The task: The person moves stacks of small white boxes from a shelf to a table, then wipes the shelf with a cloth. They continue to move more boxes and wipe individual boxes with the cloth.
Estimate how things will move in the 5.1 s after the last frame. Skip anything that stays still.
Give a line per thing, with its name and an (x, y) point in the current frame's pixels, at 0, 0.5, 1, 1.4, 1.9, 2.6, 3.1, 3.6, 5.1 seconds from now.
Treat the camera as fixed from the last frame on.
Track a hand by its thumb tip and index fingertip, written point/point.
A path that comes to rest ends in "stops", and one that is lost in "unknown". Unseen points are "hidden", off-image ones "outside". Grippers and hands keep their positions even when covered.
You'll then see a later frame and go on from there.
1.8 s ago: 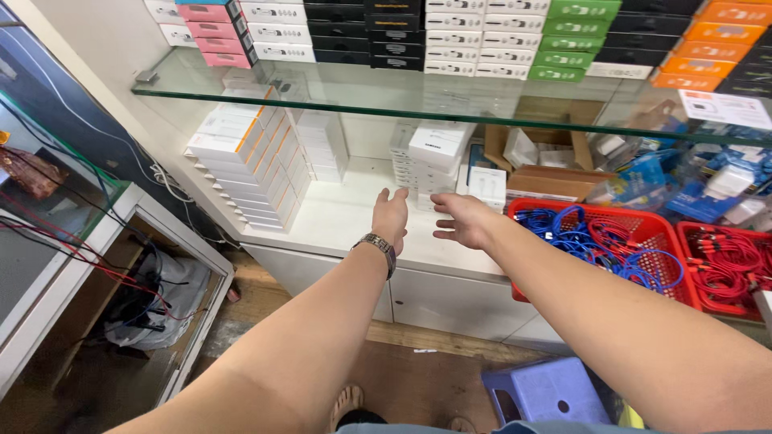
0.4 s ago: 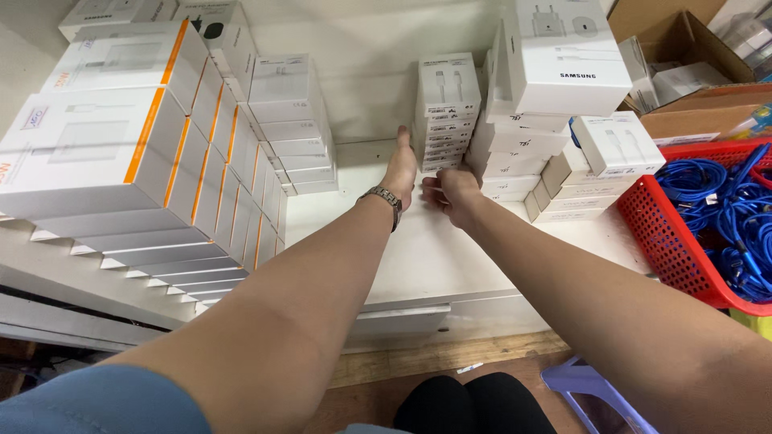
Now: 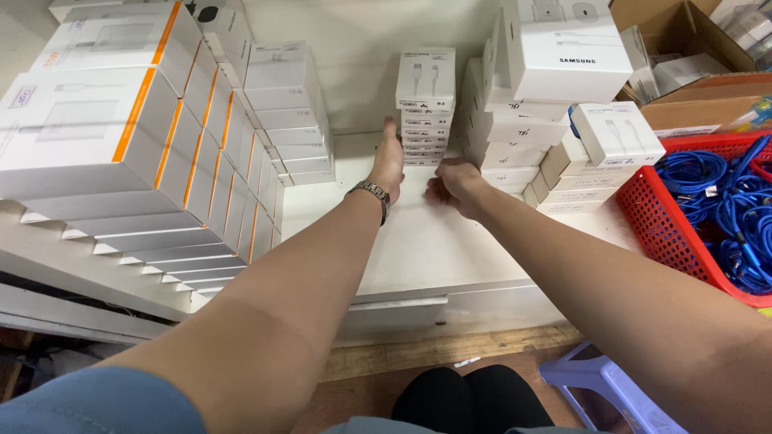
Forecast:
stack of small white cable boxes: (425, 108) (415, 119) (440, 167) (508, 194) outside hidden hidden hidden hidden
left hand: (390, 119)/(403, 133) (384, 113)/(400, 121) (401, 175)/(412, 178) (447, 205)/(455, 205) outside/(707, 237) unknown
right hand: (438, 173)/(431, 173) (456, 122)/(428, 138) (474, 178)/(437, 188) (548, 214)/(496, 217) outside unknown

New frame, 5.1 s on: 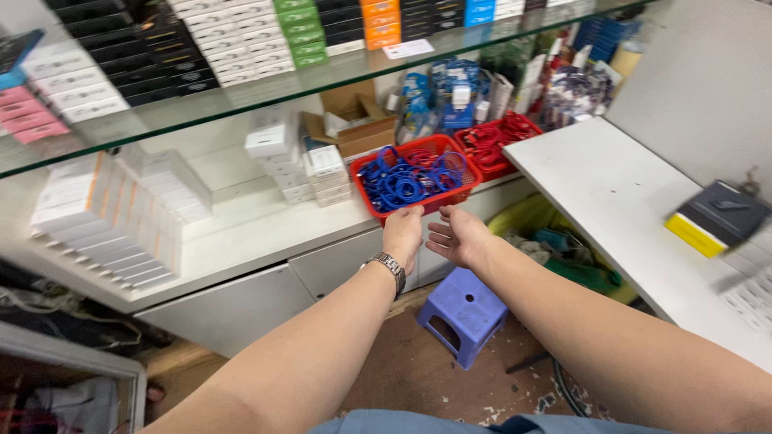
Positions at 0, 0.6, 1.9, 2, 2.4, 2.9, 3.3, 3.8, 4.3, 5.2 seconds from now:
stack of white Samsung charger boxes: (280, 157) (280, 157) (280, 157) (280, 157) (282, 158) (279, 160) (274, 161) (262, 166) (257, 191) (399, 181)
left hand: (419, 207)/(423, 213) (277, 207)/(282, 209) (288, 191)/(299, 196) (296, 198)/(302, 200) (297, 201)/(298, 200) (294, 204)/(300, 201) (264, 191)/(275, 198) (260, 185)/(283, 185) (262, 225)/(287, 227) (373, 211)/(394, 214)
right hand: (443, 210)/(440, 215) (304, 208)/(305, 213) (313, 208)/(317, 199) (313, 209)/(316, 202) (310, 218)/(317, 209) (308, 217)/(322, 199) (314, 195)/(317, 199) (295, 173)/(288, 185) (300, 208)/(290, 223) (433, 208)/(410, 208)

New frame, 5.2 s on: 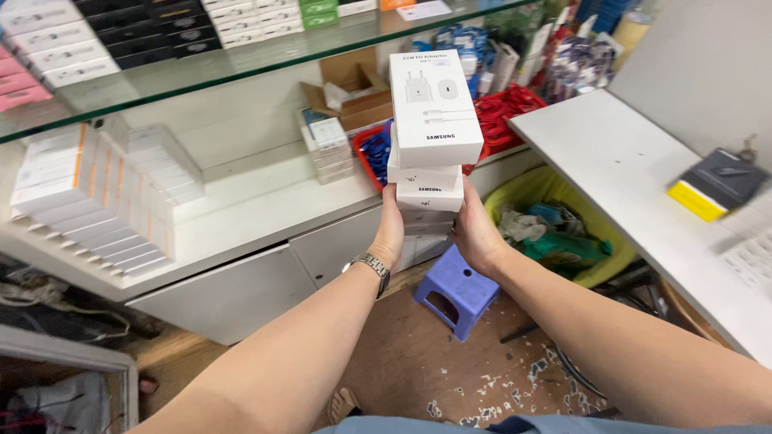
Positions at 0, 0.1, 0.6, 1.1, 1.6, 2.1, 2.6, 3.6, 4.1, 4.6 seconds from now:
stack of white Samsung charger boxes: (431, 142) (471, 137) (659, 128) (718, 119) (737, 115) (727, 114) (722, 109) stops
left hand: (391, 181)/(409, 185) (429, 176)/(448, 179) (605, 148)/(619, 164) (671, 121)/(676, 139) (696, 108)/(697, 129) (685, 105)/(679, 124) (621, 138)/(610, 145) (338, 172)/(344, 180) (300, 160)/(313, 178) (304, 160)/(316, 171)
right hand: (464, 175)/(432, 177) (510, 173)/(470, 174) (713, 164)/(643, 162) (760, 143)/(703, 146) outside/(729, 158) (736, 154)/(713, 176) (664, 150)/(630, 158) (383, 157)/(369, 175) (361, 137)/(359, 162) (349, 138)/(341, 154)

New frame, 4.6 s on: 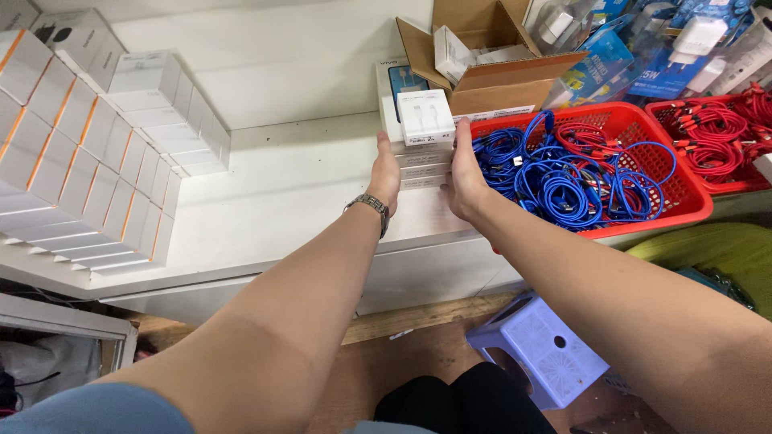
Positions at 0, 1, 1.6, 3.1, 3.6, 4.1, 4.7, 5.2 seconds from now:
stack of Vivo boxes topped with a small cable box: (417, 125) (387, 160) (429, 171) outside outside outside outside outside
left hand: (381, 133)/(392, 147) (346, 148)/(377, 162) (377, 163)/(413, 173) unknown
right hand: (465, 122)/(438, 136) (423, 134)/(394, 153) (488, 162)/(432, 168) unknown

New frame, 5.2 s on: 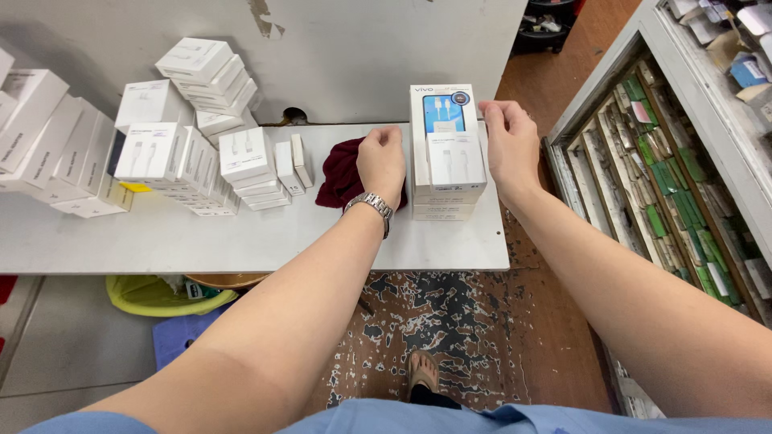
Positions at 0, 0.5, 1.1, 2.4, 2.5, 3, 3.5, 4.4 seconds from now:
left hand: (396, 129)/(396, 132) (299, 165)/(305, 167) outside/(5, 309) outside outside outside outside outside
right hand: (492, 109)/(480, 113) (333, 157)/(332, 162) (40, 305)/(51, 302) outside outside outside outside outside

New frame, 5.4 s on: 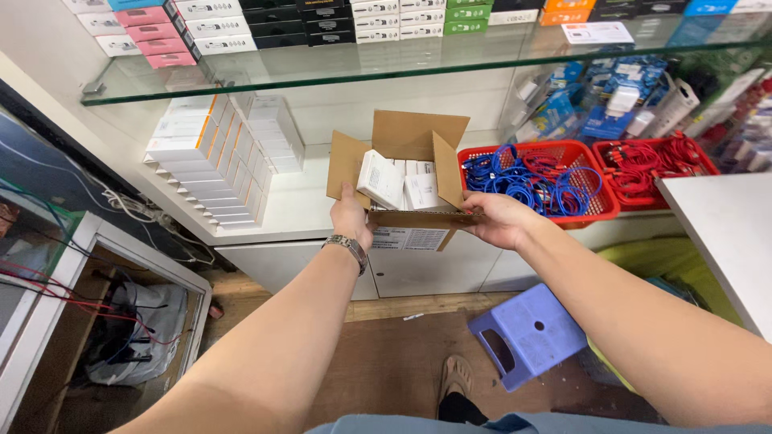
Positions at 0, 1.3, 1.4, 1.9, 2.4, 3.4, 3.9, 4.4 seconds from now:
open brown cardboard box with white boxes inside: (404, 187) outside outside outside outside outside stops
left hand: (343, 184)/(355, 188) (750, 158)/(734, 174) (756, 152)/(740, 170) outside outside (590, 175)/(593, 184) (598, 183)/(599, 192) (702, 250)/(696, 253)
right hand: (463, 204)/(449, 195) outside outside outside outside (659, 201)/(635, 204) (633, 204)/(617, 201) (751, 296)/(728, 283)

